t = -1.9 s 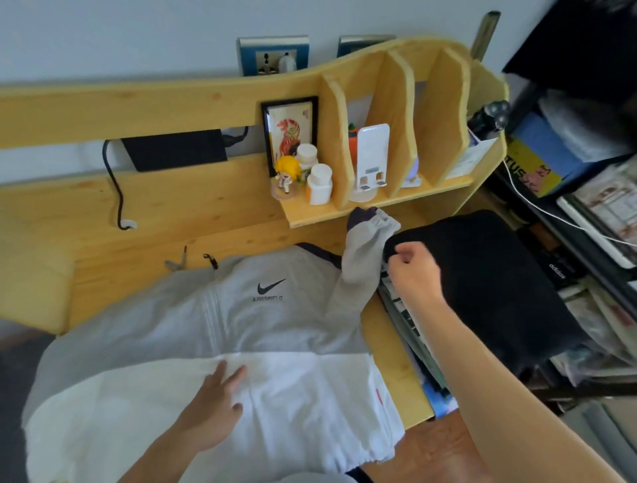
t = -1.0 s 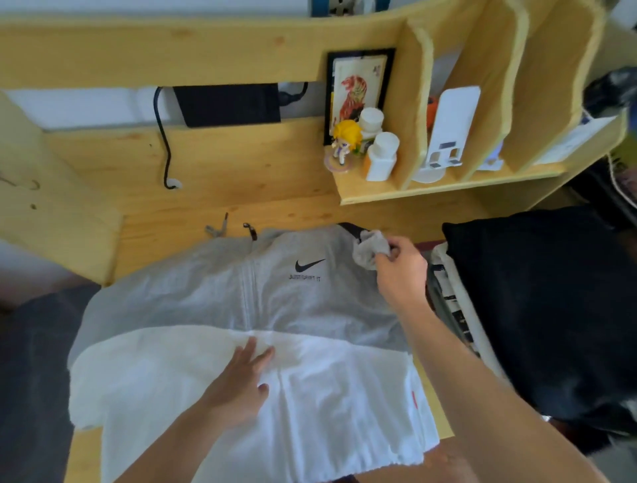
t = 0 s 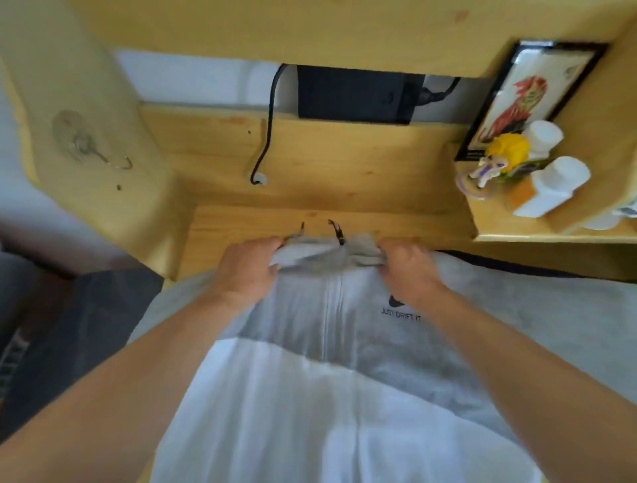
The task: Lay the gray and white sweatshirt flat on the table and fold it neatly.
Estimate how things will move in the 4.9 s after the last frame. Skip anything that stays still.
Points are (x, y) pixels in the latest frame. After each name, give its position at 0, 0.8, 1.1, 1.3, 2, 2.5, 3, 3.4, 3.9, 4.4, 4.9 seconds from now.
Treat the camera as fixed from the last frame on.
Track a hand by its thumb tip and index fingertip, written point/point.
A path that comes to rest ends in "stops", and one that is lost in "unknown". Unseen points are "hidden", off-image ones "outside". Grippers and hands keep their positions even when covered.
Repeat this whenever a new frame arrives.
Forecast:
gray and white hooded sweatshirt: (338, 364) (361, 462) (374, 406) (362, 392) (346, 381) (358, 381) (349, 397) (347, 395) (344, 409) (349, 394) (358, 392)
left hand: (278, 268)/(276, 258) (341, 333)/(326, 320) (294, 190)/(287, 198) (311, 203)/(297, 188) (140, 408)/(133, 401) (47, 428)/(48, 409) (100, 357)/(96, 369) (188, 390)/(172, 372) outside (246, 418)/(243, 370) (262, 394)/(261, 355)
right hand: (383, 264)/(382, 256) (376, 332)/(398, 319) (454, 243)/(456, 223) (452, 247)/(445, 219) (392, 405)/(403, 356) (422, 414)/(426, 362) (311, 432)/(315, 375) (349, 367)/(353, 348) (324, 403)/(334, 360) (361, 364)/(359, 333) (433, 200)/(412, 194)

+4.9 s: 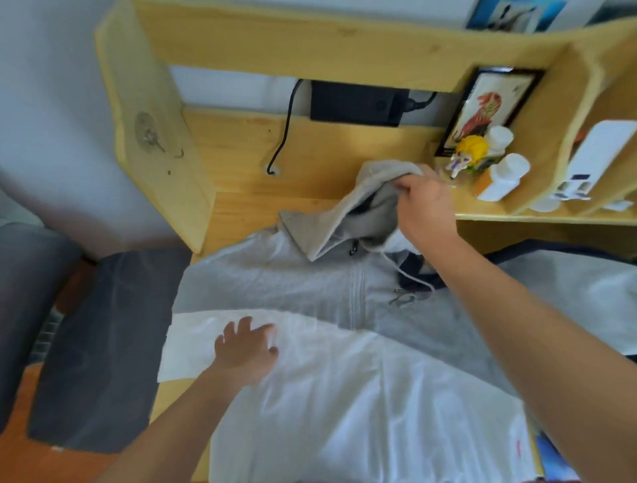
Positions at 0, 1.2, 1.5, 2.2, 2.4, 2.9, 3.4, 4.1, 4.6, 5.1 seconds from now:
gray and white hooded sweatshirt: (353, 334) (364, 347) (360, 352) (351, 352) (345, 350) (349, 354) (369, 372) (369, 372) (369, 372) (381, 372)
left hand: (277, 340)/(275, 313) (274, 353)/(277, 338) (288, 343)/(279, 349) (287, 368)/(279, 375) (299, 379)/(302, 356) (322, 357)/(329, 343) (310, 226)/(303, 237) (321, 244)/(348, 235) (368, 214)/(370, 198) (410, 212)/(378, 138)
right hand: (412, 186)/(397, 182) (414, 325)/(412, 329) (410, 356)/(404, 358) (384, 366)/(384, 368) (357, 390)/(355, 351) (342, 373)/(339, 350) (409, 243)/(421, 261) (403, 219)/(408, 208) (407, 208)/(401, 196) (444, 157)/(410, 151)

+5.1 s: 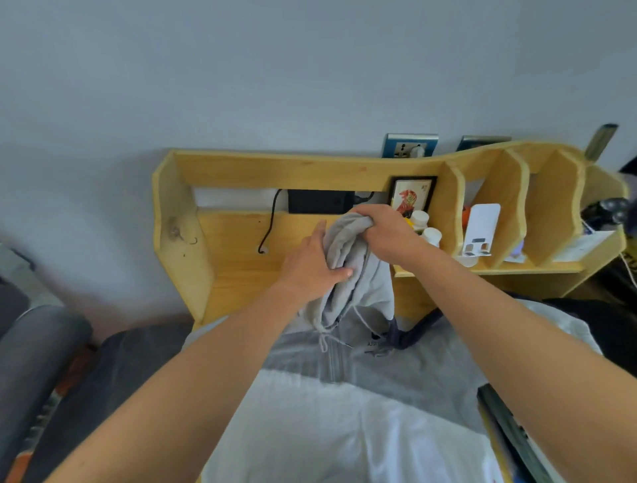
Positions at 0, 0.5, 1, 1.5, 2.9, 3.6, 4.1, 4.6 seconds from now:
gray and white hooded sweatshirt: (338, 383) (340, 378) (343, 376) (339, 374) (344, 405) (345, 399) (342, 406) (343, 398)
left hand: (353, 268)/(329, 222) (343, 253)/(335, 245) (337, 218)/(339, 221) (298, 229)/(301, 223) (320, 377)/(322, 381) (298, 463)/(303, 472) (288, 356)/(285, 359) (287, 350)/(290, 350)
right hand: (367, 231)/(344, 230) (374, 238)/(374, 242) (367, 218)/(372, 225) (362, 246)/(361, 239) (378, 392)/(372, 391) outside/(411, 478) (381, 350)/(395, 364) (396, 340)/(397, 343)

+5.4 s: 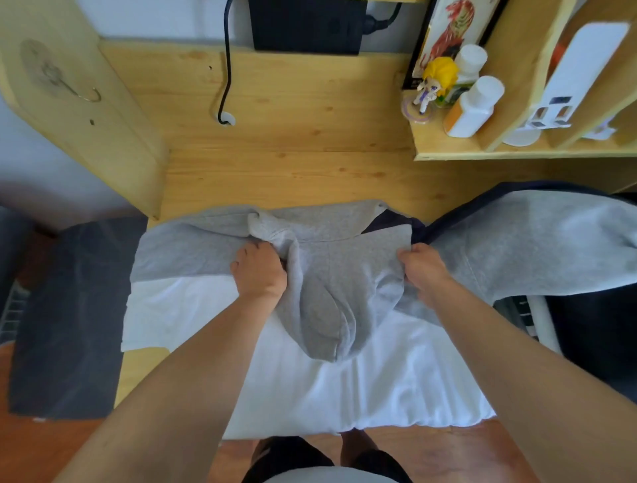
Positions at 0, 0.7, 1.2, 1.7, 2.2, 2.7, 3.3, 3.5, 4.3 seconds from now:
gray and white hooded sweatshirt: (328, 309) (326, 308) (318, 288) (316, 292) (294, 308) (305, 307) (298, 303) stops
left hand: (276, 254)/(267, 253) (270, 221)/(262, 234) (273, 234)/(246, 225) (263, 259)/(256, 261) (194, 261)/(184, 236) (297, 274)/(295, 254) (255, 231)/(243, 206) (247, 229)/(225, 206) (281, 277)/(265, 300)
right hand: (401, 248)/(399, 252) (385, 223)/(386, 226) (367, 238)/(386, 222) (402, 247)/(418, 230) (335, 293)/(334, 266) (402, 219)/(412, 212) (357, 219)/(370, 194) (317, 237)/(330, 214) (345, 268)/(351, 289)

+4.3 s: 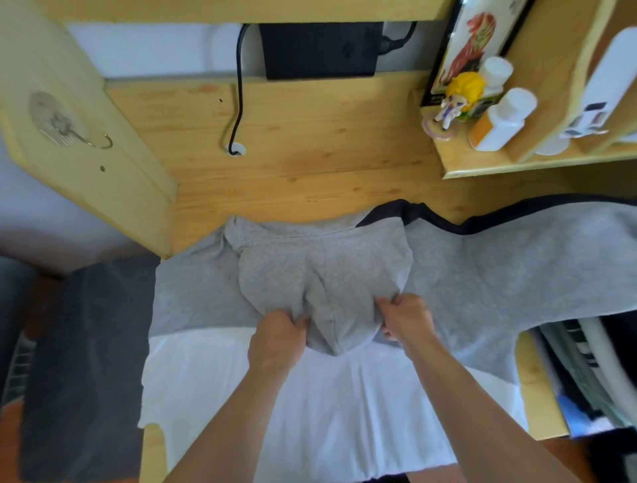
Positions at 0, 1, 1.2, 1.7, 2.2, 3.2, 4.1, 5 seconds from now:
gray and white hooded sweatshirt: (333, 339) (341, 342) (344, 345) (340, 343) (333, 338) (338, 347) (353, 359) (347, 354)
left hand: (308, 311)/(293, 337) (271, 302)/(282, 307) (258, 278)/(256, 269) (251, 271)/(262, 280) (279, 291)/(285, 295) (346, 313)/(342, 280) (378, 378)/(380, 386) (366, 371)/(365, 368)
right hand: (374, 295)/(382, 316) (376, 343)/(370, 328) (376, 340)/(371, 322) (374, 273)/(376, 282) (378, 282)/(378, 294) (453, 298)/(454, 275) (442, 437)/(413, 401) (520, 375)/(520, 353)

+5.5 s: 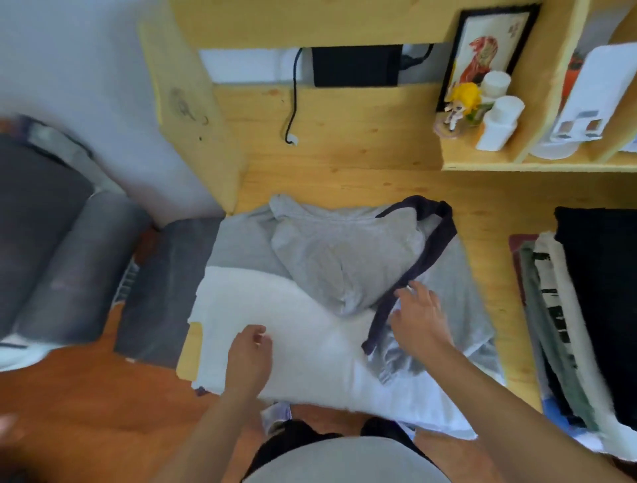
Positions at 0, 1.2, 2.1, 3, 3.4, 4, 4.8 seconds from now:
gray and white hooded sweatshirt: (338, 309) (327, 284) (355, 302) (350, 272) (344, 280) (320, 317) (352, 285)
left hand: (263, 336)/(264, 329) (165, 253)/(169, 226) (233, 300)/(241, 268) (327, 271)/(317, 252) (290, 315)/(280, 286) (200, 347)/(199, 333) (318, 252)/(320, 230)
right hand: (397, 311)/(396, 293) (332, 279)/(340, 257) (360, 310)/(360, 295) (373, 264)/(388, 244) (397, 316)/(409, 294) (391, 452)/(397, 463) (406, 298)/(432, 283)

